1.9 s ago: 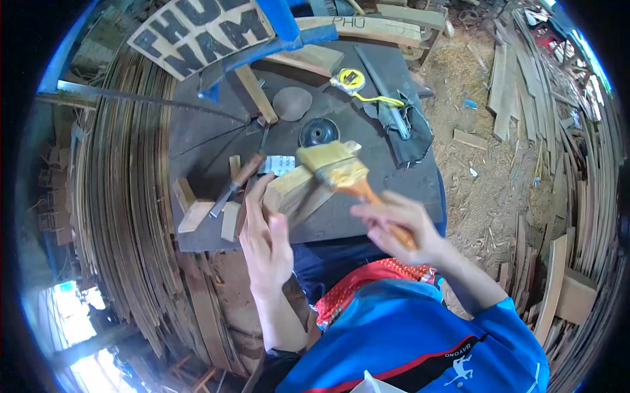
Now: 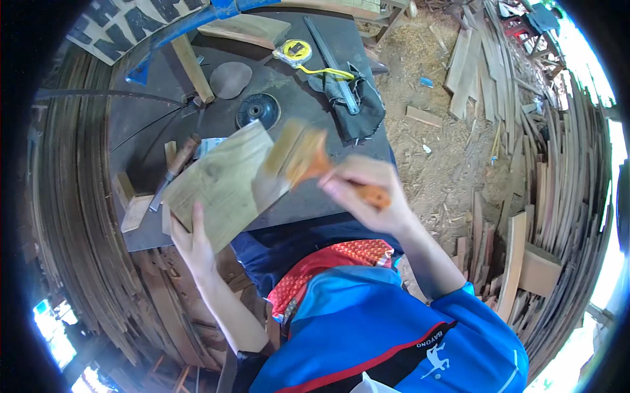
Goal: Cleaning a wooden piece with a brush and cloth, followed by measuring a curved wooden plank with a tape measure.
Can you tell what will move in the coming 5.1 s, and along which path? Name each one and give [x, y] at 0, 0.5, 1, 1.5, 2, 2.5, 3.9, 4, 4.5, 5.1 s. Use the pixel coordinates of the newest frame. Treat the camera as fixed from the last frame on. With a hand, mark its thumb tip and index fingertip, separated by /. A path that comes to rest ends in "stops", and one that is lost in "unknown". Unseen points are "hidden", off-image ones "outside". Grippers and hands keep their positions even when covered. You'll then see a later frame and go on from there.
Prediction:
paintbrush with orange handle: [313, 164] [358, 67] [364, 33] outside outside outside [346, 54] [353, 45] [344, 18] [357, 131]
rectangular wooden board: [224, 187] [247, 206] [259, 209] [264, 207] [256, 210] [249, 209] [249, 209] [252, 207] [249, 198] [243, 196]
dark grey cloth: [352, 103] [352, 103] [377, 86] [368, 17] [309, 10] [296, 30] [315, 78] [317, 74] [287, 29] [287, 29]
yellow tape measure: [294, 52] [294, 52] [294, 52] [305, 39] [298, 38] hidden [291, 38] [295, 38] hidden hidden
left hand: [195, 201]/[178, 190] [211, 216]/[206, 209] [229, 230]/[225, 226] [237, 230]/[233, 228] [229, 230]/[225, 231] [209, 227]/[210, 221] [217, 225]/[211, 218] [223, 224]/[218, 217] [218, 209]/[197, 206] [210, 198]/[186, 195]
right hand: [327, 191]/[326, 184] [335, 99]/[354, 87] [358, 55]/[361, 44] outside outside outside [326, 86]/[332, 70] [337, 69]/[343, 54] [329, 49]/[335, 45] [373, 148]/[355, 154]

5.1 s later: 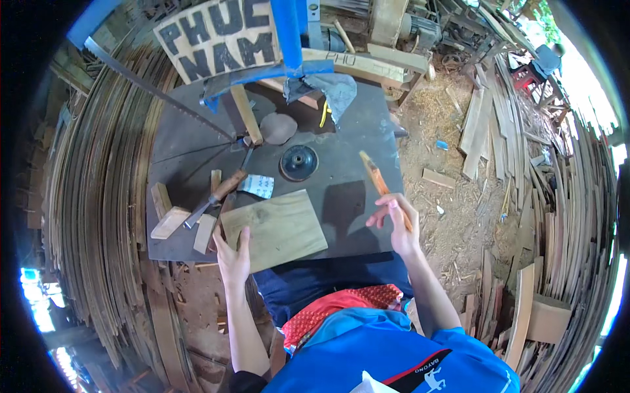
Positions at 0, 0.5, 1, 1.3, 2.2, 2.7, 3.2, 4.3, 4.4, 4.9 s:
paintbrush with orange handle: [380, 184] [384, 186] [400, 187] [418, 187] [321, 155] [368, 141] [399, 154] [301, 93] [304, 83] [286, 147]
rectangular wooden board: [275, 231] [279, 245] [320, 230] [335, 224] stops
round black sanding disc: [298, 163] [298, 163] [298, 163] [298, 163] [255, 235] [268, 229] [292, 236] [339, 215] stops
left hand: [244, 227]/[220, 221] [240, 253]/[248, 247] [287, 233]/[280, 237] [297, 207]/[284, 214] [246, 232]/[249, 226] [259, 228]/[259, 221] [287, 232]/[284, 228] [352, 217]/[335, 213] stops
right hand: [392, 198]/[377, 203] [395, 191]/[383, 180] [408, 188]/[402, 184] [425, 187]/[419, 183] [319, 145]/[325, 153] [365, 134]/[361, 137] [400, 142]/[402, 156] [305, 94]/[301, 94] [305, 81]/[299, 76] [286, 137]/[281, 143]

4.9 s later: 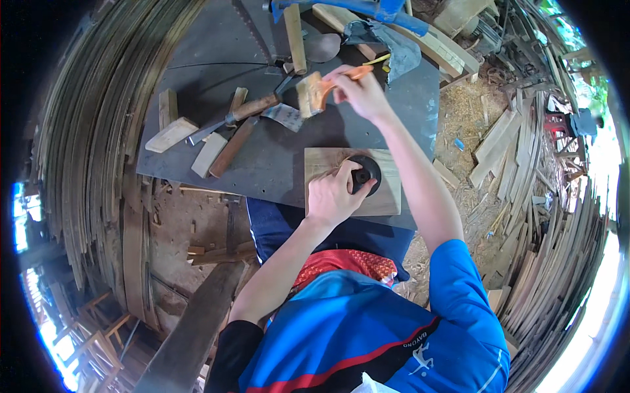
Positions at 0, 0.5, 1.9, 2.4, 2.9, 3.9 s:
paintbrush with orange handle: [327, 86] [447, 117] [464, 137] [353, 79] [468, 188] [482, 173]
right hand: [331, 76]/[323, 80] [449, 116]/[450, 112] [461, 134]/[464, 132] [353, 81]/[362, 79] [468, 189]/[469, 187] [482, 171]/[482, 171]

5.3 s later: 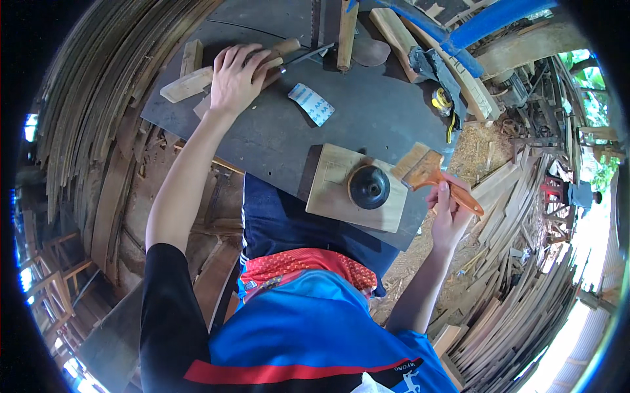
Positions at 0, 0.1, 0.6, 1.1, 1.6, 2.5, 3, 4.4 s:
paintbrush with orange handle: [433, 176] [430, 174] [423, 146] [234, 161] [331, 94] [215, 198] [243, 172] [473, 170]
round black sanding disc: [368, 187] [368, 187] [368, 187] [368, 187] [368, 187] [368, 187] [368, 187] [354, 182]
blue and white sandpaper piece: [311, 104] [311, 104] [308, 106] [103, 145] [138, 138] [129, 145] [163, 135] [329, 91]
left hand: [266, 66]/[271, 53] [288, 84]/[296, 75] [300, 95]/[297, 91] [94, 154]/[94, 149] [126, 148]/[125, 146] [120, 156]/[118, 153] [152, 140]/[147, 138] [354, 174]/[353, 154]
right hand: [443, 183]/[444, 174] [440, 180]/[441, 172] [423, 152]/[425, 144] [231, 167]/[236, 160] [329, 84]/[333, 90] [210, 203]/[219, 200] [235, 198]/[243, 196] [470, 170]/[470, 166]

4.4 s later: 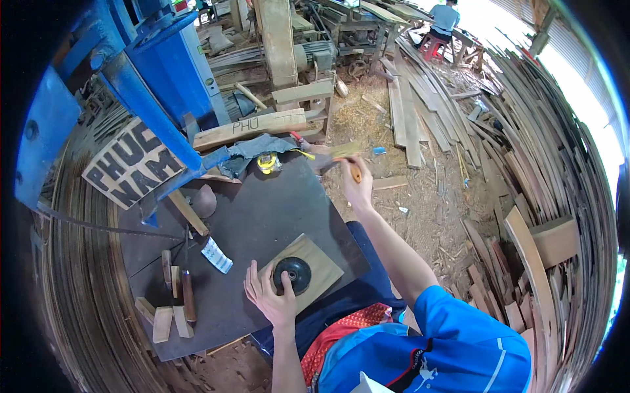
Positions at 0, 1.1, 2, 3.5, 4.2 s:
paintbrush with orange handle: [348, 159] [256, 203] [284, 201] stops
rectangular wooden board: [303, 273] [303, 273] [303, 273] [286, 263] [283, 253]
round black sanding disc: [291, 276] [291, 271] [292, 263] [213, 306] [210, 308]
left hand: [284, 273]/[270, 265] [288, 269]/[275, 265] [295, 259]/[281, 258] [215, 302]/[203, 298] [279, 283]/[258, 269]
right hand: [345, 163]/[343, 160] [260, 204]/[260, 197] [321, 210]/[321, 212] [309, 286]/[272, 242] [294, 284]/[265, 238]

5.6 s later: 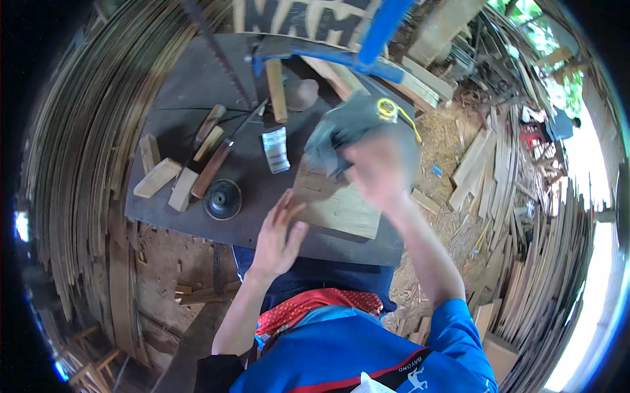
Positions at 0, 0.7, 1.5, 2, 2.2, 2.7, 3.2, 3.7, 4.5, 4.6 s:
dark grey cloth: [349, 133] [331, 181] [314, 184] [313, 181] [316, 186] [325, 179] [327, 170] [347, 200] [330, 176] [326, 181]
left hand: [304, 225]/[299, 203] [355, 222]/[359, 185] [350, 220]/[348, 188] [353, 221]/[348, 184] [353, 230]/[347, 198] [344, 215]/[345, 187] [349, 207]/[346, 171] [309, 187]/[315, 160] [296, 191]/[297, 159] [300, 192]/[300, 157]
right hand: [351, 169]/[348, 156] [363, 236]/[368, 224] [360, 186]/[372, 160] [355, 187]/[367, 163] [360, 188]/[371, 166] [354, 189]/[369, 170] [358, 184]/[371, 166] [327, 210]/[357, 174] [312, 194]/[314, 165] [310, 210]/[310, 178]

